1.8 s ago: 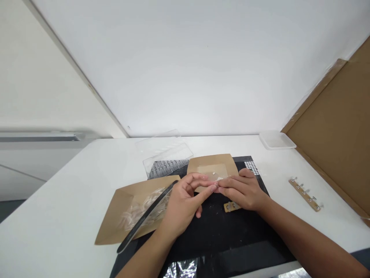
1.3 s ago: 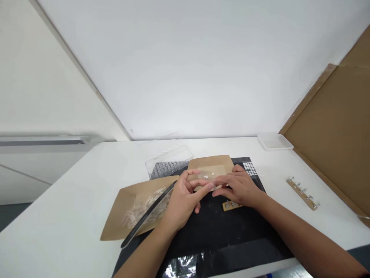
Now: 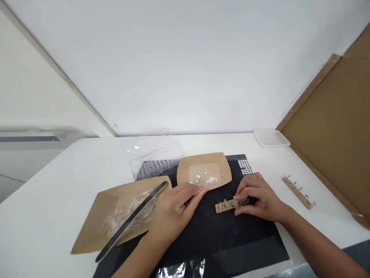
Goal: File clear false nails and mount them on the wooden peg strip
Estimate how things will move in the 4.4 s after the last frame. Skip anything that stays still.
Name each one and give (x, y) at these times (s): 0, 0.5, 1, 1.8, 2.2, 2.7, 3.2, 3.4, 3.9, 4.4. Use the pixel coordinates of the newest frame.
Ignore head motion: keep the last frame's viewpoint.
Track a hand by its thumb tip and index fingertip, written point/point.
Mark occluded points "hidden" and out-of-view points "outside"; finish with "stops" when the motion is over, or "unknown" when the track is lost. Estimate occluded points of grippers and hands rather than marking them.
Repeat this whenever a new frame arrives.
left hand: (205, 191)/(205, 195) (201, 190)/(208, 186) (201, 191)/(210, 183) (203, 193)/(212, 181) (202, 192)/(211, 181) (201, 193)/(211, 182) (201, 193)/(211, 183) (201, 192)/(210, 182) stops
right hand: (235, 215)/(237, 201) (234, 214)/(236, 200) (233, 214)/(235, 201) (235, 217)/(233, 198) (235, 210)/(236, 207) (234, 208)/(238, 208) (234, 208)/(235, 206) (235, 208)/(236, 207) (234, 204)/(239, 210) (234, 205)/(238, 209)

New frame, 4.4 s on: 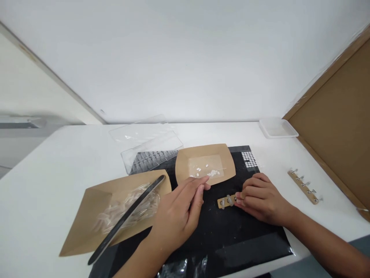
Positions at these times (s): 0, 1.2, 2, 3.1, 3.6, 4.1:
black nail file: (127, 215) (127, 215) (127, 215) (128, 210) (131, 195) (111, 205)
left hand: (201, 189)/(212, 177) (213, 196)/(216, 193) (109, 213)/(135, 191) (129, 209)/(135, 203) (133, 198)/(138, 194) (120, 208)/(104, 229)
right hand: (238, 201)/(242, 205) (244, 199)/(244, 193) (258, 176)/(249, 163) (251, 183)/(251, 161) (250, 185)/(245, 172) (248, 187)/(242, 176)

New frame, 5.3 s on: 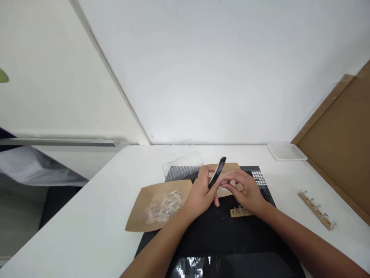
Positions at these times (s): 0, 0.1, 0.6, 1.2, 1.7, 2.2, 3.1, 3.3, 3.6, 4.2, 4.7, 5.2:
black nail file: (214, 177) (217, 178) (220, 177) (225, 182) (226, 181) (226, 181) (226, 182) (226, 183) (225, 181) stops
clear false nail: (223, 183) (224, 184) (231, 180) (231, 178) (230, 181) (238, 173) (231, 173) (229, 181) (229, 179) (229, 175) (227, 180) (226, 177)
left hand: (224, 178)/(220, 173) (224, 179)/(220, 174) (223, 181)/(223, 182) (227, 185)/(226, 197) (227, 186)/(224, 199) (228, 186)/(229, 194) (226, 187)/(226, 200) stops
right hand: (224, 184)/(222, 181) (226, 185)/(223, 184) (233, 181)/(230, 183) (234, 181)/(232, 180) (235, 181)/(232, 182) (240, 176)/(240, 176) (233, 176)/(233, 183) stops

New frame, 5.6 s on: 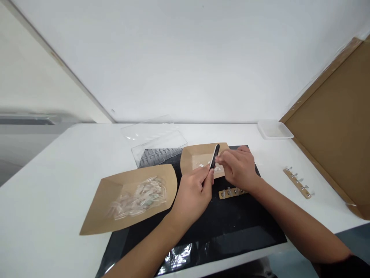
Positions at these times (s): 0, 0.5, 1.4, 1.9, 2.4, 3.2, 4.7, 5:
clear false nail: (216, 159) (213, 164) (215, 161) (215, 161) (217, 156) (215, 162) (219, 168) (221, 169)
left hand: (212, 170)/(212, 185) (213, 170)/(211, 185) (213, 171)/(211, 187) (214, 171)/(212, 186) (213, 170)/(211, 184) (212, 169)/(210, 184) (221, 168)/(218, 169) (221, 168)/(219, 171)
right hand: (220, 157)/(221, 164) (219, 159)/(220, 166) (221, 159)/(220, 164) (221, 159)/(220, 166) (220, 157)/(220, 163) (219, 160)/(220, 166) (225, 172)/(220, 179) (222, 172)/(225, 169)

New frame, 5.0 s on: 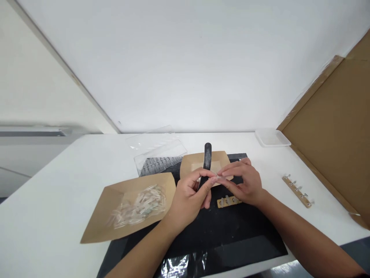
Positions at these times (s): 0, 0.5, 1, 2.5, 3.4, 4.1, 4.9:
black nail file: (206, 168) (205, 165) (211, 174) stops
left hand: (217, 177)/(216, 179) (214, 177)/(215, 179) (214, 178)/(215, 173) (210, 180)/(213, 191) (209, 180)/(213, 190) (211, 181)/(219, 181) (209, 180)/(216, 184)
right hand: (219, 180)/(221, 177) (218, 179)/(220, 179) (219, 175)/(221, 176) (217, 172)/(222, 180) (217, 174)/(221, 181) (220, 173)/(221, 176) (217, 172)/(220, 179)

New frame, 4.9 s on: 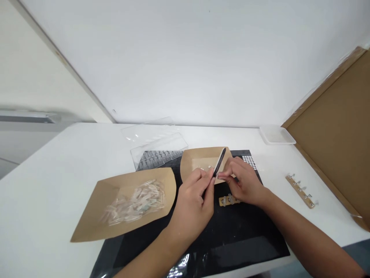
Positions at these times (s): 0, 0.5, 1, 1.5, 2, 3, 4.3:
black nail file: (215, 172) (208, 169) (183, 165) hidden hidden (153, 187) (153, 187)
clear false nail: (218, 175) (223, 171) (226, 174) (227, 175) (225, 176) (215, 190) (216, 182)
left hand: (213, 178)/(220, 182) (209, 174)/(214, 167) (185, 169)/(180, 159) unknown
right hand: (221, 170)/(225, 177) (225, 171)/(228, 175) (228, 174)/(230, 175) (228, 177)/(231, 178) (226, 177)/(229, 178) (218, 192)/(224, 196) (217, 185)/(222, 181)

